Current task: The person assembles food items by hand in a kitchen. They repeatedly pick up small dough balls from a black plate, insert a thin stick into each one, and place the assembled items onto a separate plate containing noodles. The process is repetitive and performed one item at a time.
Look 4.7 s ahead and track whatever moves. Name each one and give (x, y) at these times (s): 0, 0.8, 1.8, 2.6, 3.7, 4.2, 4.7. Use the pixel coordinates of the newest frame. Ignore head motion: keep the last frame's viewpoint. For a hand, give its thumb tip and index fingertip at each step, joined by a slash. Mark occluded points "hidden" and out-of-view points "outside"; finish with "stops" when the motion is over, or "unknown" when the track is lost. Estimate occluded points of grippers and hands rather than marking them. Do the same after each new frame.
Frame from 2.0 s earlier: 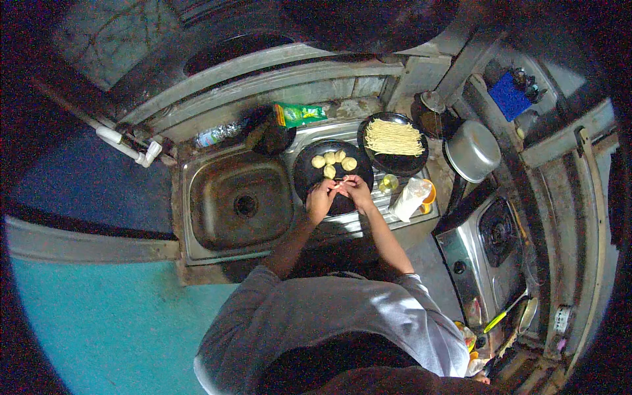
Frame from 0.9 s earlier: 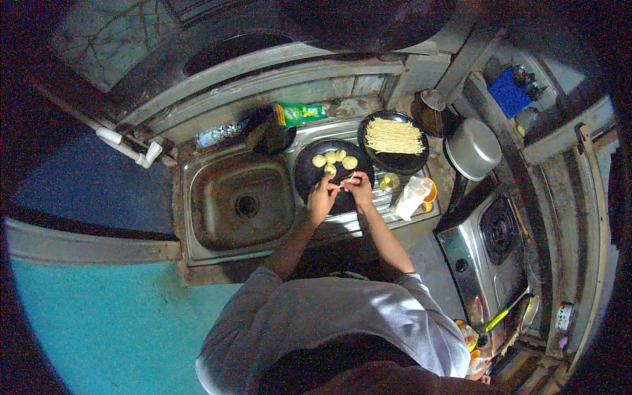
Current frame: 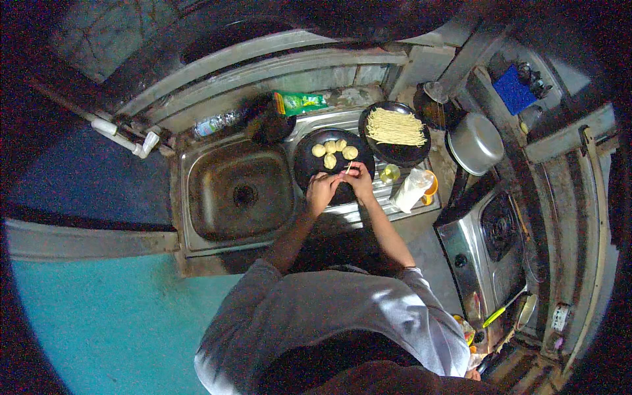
left hand: (340, 180)/(337, 176) (339, 181)/(333, 176) (340, 180)/(335, 177) (335, 176)/(330, 161) (338, 179)/(337, 175) stops

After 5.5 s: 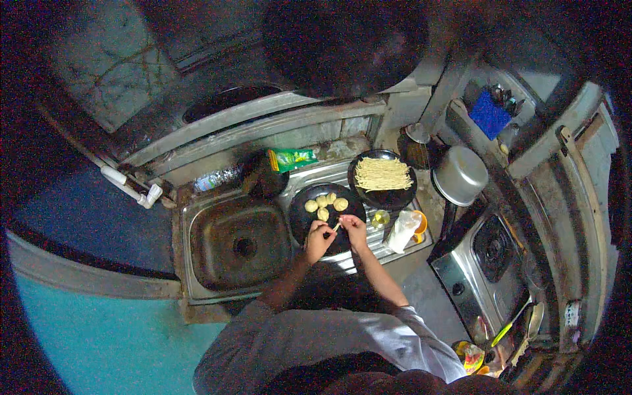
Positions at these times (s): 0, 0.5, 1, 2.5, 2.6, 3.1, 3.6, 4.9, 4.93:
thin dough strip: (337, 226) (332, 224) (329, 226) (380, 175) (389, 175) hidden hidden hidden hidden
left hand: (334, 234)/(330, 230) (334, 229)/(327, 218) (334, 232)/(329, 226) (335, 230)/(326, 221) (333, 229)/(324, 221) (331, 232)/(323, 224) (294, 222)/(299, 220) (330, 230)/(338, 221) (332, 233)/(339, 225)
right hand: (342, 219)/(340, 214) (334, 227)/(333, 223) (333, 229)/(331, 226) (400, 167)/(401, 169) (402, 175)/(405, 178) (411, 188)/(416, 187) (345, 220)/(344, 217) (345, 203)/(337, 198) (352, 196)/(340, 196)

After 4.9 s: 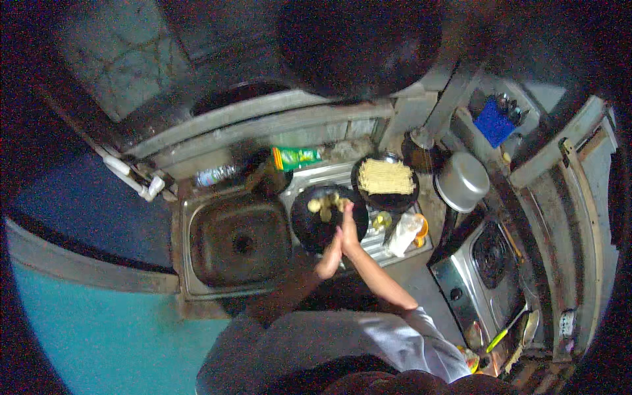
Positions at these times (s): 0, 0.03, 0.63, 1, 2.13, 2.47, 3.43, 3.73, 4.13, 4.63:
thin dough strip: hidden hidden (316, 233) (335, 232) (338, 255) (338, 259) (341, 249) (344, 243) (349, 242) (352, 238)
left hand: (334, 229)/(342, 221) (336, 232)/(343, 224) (303, 213)/(315, 210) (330, 236)/(336, 237) (335, 261)/(329, 263) (333, 266)/(329, 264) (339, 242)/(347, 247) (345, 244)/(347, 247) (348, 248)/(347, 251) (346, 252)/(343, 253)
right hand: (351, 203)/(343, 198) (359, 197)/(346, 196) (316, 240)/(314, 235) (335, 234)/(333, 235) (347, 245)/(348, 246) (348, 245)/(345, 243) (355, 239)/(347, 253) (348, 245)/(342, 247) (352, 238)/(345, 240) (359, 228)/(354, 226)

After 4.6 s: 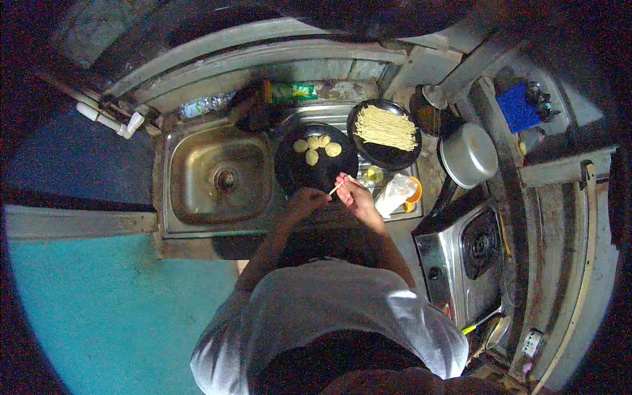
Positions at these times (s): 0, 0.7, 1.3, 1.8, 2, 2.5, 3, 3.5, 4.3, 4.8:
thin dough strip: (337, 188) (330, 188) (331, 188) (337, 184) (334, 189) (340, 192) (336, 189) (339, 186) (370, 169) (386, 125)
left hand: (328, 202)/(325, 202) (323, 200)/(322, 201) (322, 200)/(318, 191) (329, 196)/(325, 189) (329, 197)/(323, 192) (329, 212)/(329, 209) (321, 210)/(315, 195) (332, 201)/(330, 198) (336, 208)/(333, 192) (321, 205)/(314, 192)
right hand: (347, 178)/(342, 175) (336, 180)/(333, 182) (337, 183)/(336, 176) (336, 188)/(336, 177) (343, 183)/(342, 178) (351, 176)/(347, 173) (348, 178)/(342, 176) (345, 174)/(340, 172) (384, 161)/(381, 156) (399, 120)/(399, 119)

